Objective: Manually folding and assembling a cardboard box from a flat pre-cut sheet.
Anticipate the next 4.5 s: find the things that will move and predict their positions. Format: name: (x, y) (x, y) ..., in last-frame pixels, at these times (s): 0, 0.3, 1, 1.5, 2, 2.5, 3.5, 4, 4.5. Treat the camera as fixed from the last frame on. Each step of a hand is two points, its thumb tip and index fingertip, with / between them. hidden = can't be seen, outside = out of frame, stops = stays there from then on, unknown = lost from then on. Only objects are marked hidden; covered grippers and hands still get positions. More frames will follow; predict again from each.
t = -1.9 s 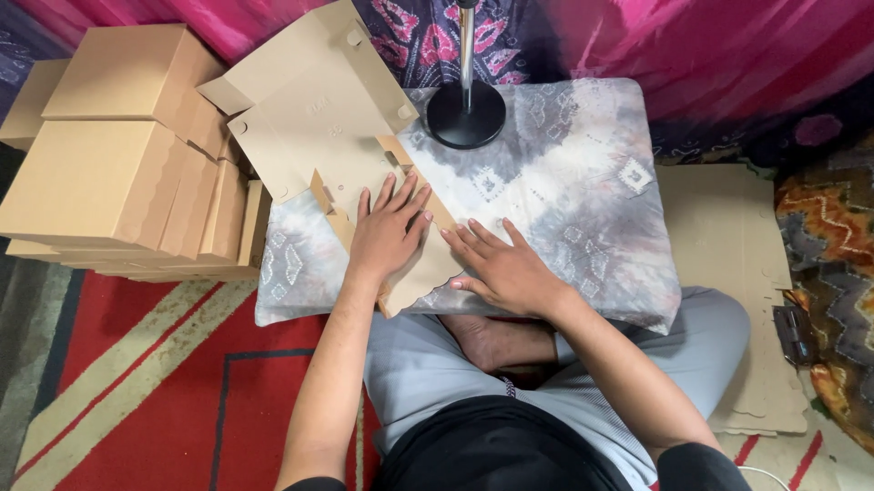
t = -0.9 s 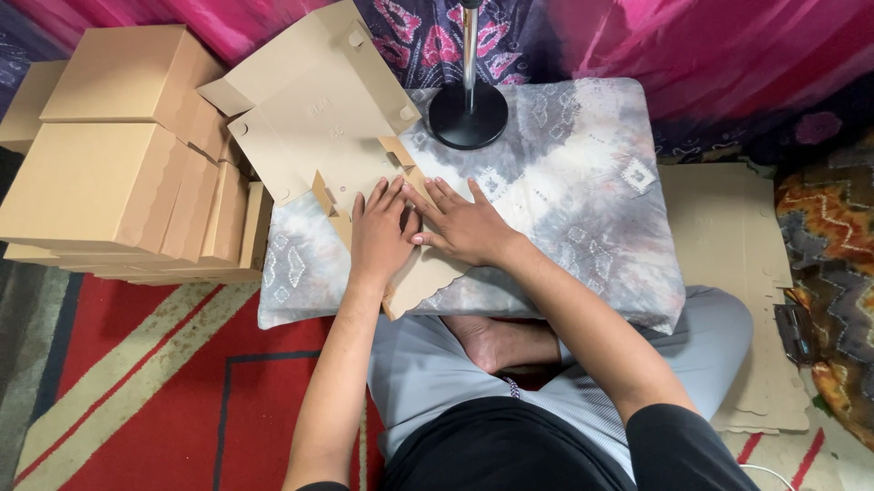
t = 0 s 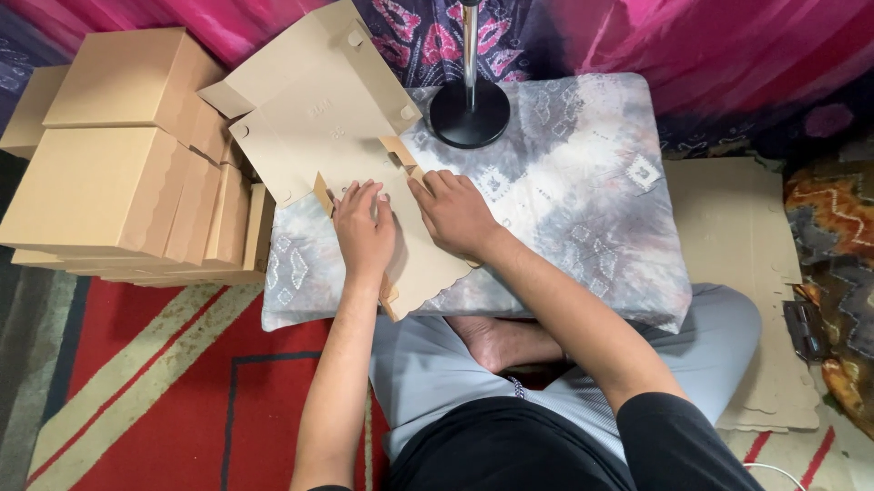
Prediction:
flat pre-cut cardboard box sheet: (352, 166) (351, 168) (351, 168) (351, 167) (351, 167) (353, 167) (352, 171) (374, 202) (393, 223)
left hand: (382, 197)/(382, 185) (387, 198)/(381, 186) (395, 200)/(386, 185) (395, 200)/(385, 185) (395, 201)/(384, 185) (396, 201)/(384, 184) (402, 207)/(389, 188) (426, 240)/(407, 218) (434, 242)/(426, 235)
right hand: (422, 205)/(409, 183) (410, 209)/(401, 182) (414, 224)/(404, 192) (428, 252)/(419, 214) (450, 286)/(441, 238) (467, 306)/(456, 259) (460, 280)/(454, 235) (487, 308)/(479, 292) (453, 291)/(449, 235)

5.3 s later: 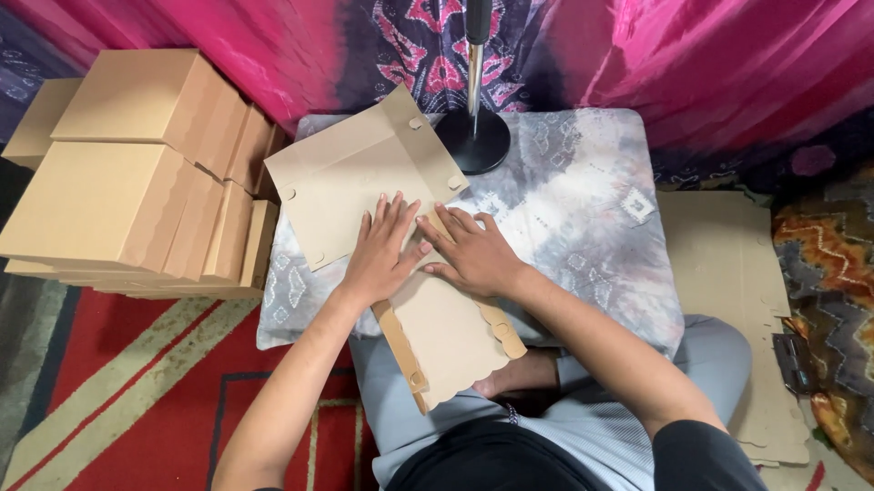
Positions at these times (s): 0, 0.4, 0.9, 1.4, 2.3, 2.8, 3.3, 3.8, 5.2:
left hand: (433, 243)/(419, 203) (437, 233)/(424, 199) (427, 224)/(428, 200) (443, 197)/(417, 152) (415, 157)/(412, 145) (383, 141)/(386, 139) (385, 145)/(383, 133) (386, 148)/(373, 127) (392, 150)/(379, 128)
right hand: (423, 267)/(418, 221) (424, 267)/(424, 225) (433, 283)/(434, 233) (445, 292)/(442, 244) (424, 256)/(419, 212) (435, 252)/(433, 220) (423, 249)/(418, 215) (438, 267)/(429, 233) (454, 242)/(426, 217)

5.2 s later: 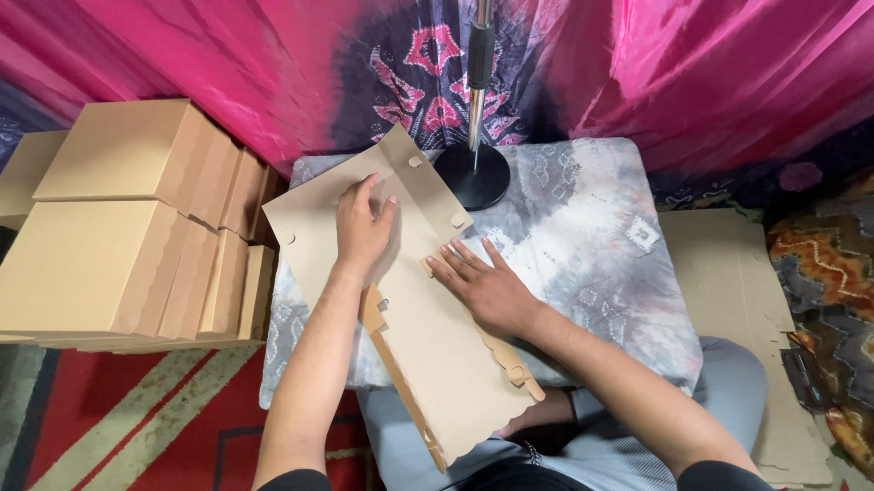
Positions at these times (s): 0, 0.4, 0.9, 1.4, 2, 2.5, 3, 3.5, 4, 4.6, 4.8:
flat pre-cut cardboard box sheet: (403, 280) (402, 279) (403, 278) (402, 278) (400, 276) (398, 280) (408, 307) (427, 313) (433, 302) (439, 313) (442, 310)
left hand: (391, 195)/(376, 173) (392, 197)/(377, 174) (393, 197)/(378, 175) (395, 198)/(382, 176) (391, 188)/(387, 192) (387, 199)/(389, 207) (421, 210)/(424, 218) (456, 273)/(408, 228) (495, 329)/(473, 287) (510, 330)/(472, 284) (510, 320)/(477, 272)
right hand: (461, 287)/(430, 263) (479, 316)/(449, 288) (493, 344)/(463, 316) (464, 306)/(464, 254) (432, 281)/(412, 251) (450, 260)/(438, 218) (453, 280)/(444, 272) (464, 304)/(466, 297) (476, 285)/(468, 268) (470, 249)/(469, 256) (477, 249)/(472, 255)

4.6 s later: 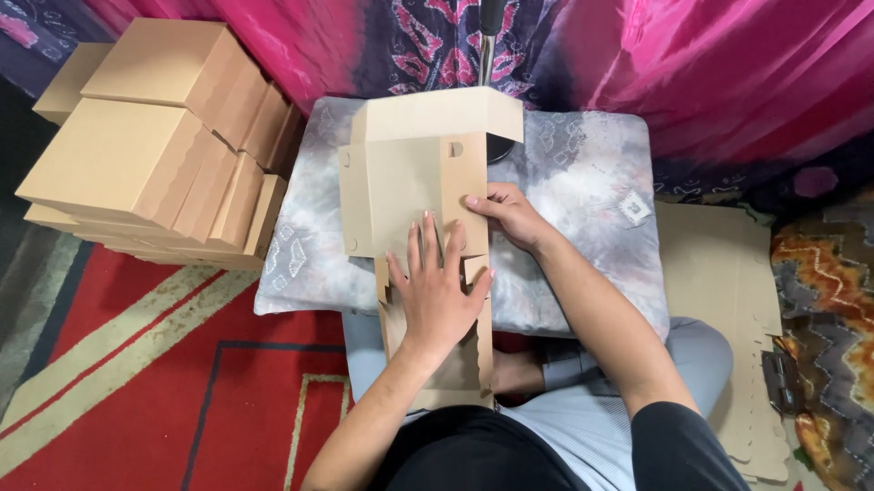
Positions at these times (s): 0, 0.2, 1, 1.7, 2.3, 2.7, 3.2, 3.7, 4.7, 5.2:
flat pre-cut cardboard box sheet: (427, 251) (429, 246) (415, 221) (396, 231) (392, 231) (397, 243) (426, 246) (441, 236) (455, 217) (441, 203)
left hand: (489, 272)/(459, 224) (490, 264)/(464, 211) (440, 240)/(467, 212) (414, 262)/(437, 224) (409, 265)/(424, 240) (421, 285)/(437, 261) (444, 289)/(460, 272) (453, 265)/(472, 258) (403, 206)/(417, 205) (347, 187)/(368, 155)
right hand: (466, 198)/(465, 206) (471, 196)/(466, 202) (482, 192)/(475, 211) (455, 243)/(449, 235) (448, 241)/(452, 240) (454, 267)/(466, 267) (483, 293)/(469, 281) (530, 287)/(473, 275) (535, 296)/(482, 284) (456, 287)/(432, 266)

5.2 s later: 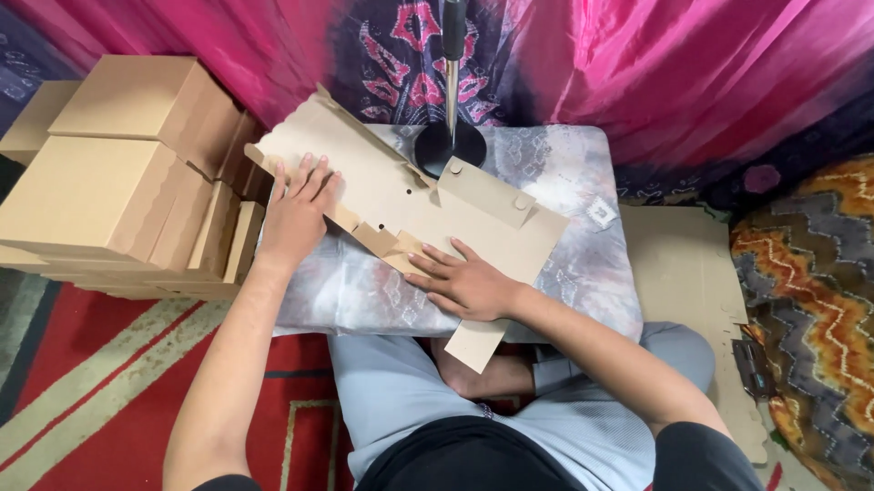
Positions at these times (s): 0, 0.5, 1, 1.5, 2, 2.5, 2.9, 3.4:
left hand: (319, 206)/(338, 174) (357, 196)/(348, 174) (366, 175)/(358, 153) (352, 165)/(341, 142) stops
right hand: (432, 296)/(407, 278) (416, 301)/(394, 273) (388, 297)/(374, 260) (376, 292)/(361, 256) (411, 299)/(387, 273) (459, 332)/(433, 306) (469, 342)/(444, 310) (405, 311)/(389, 274)

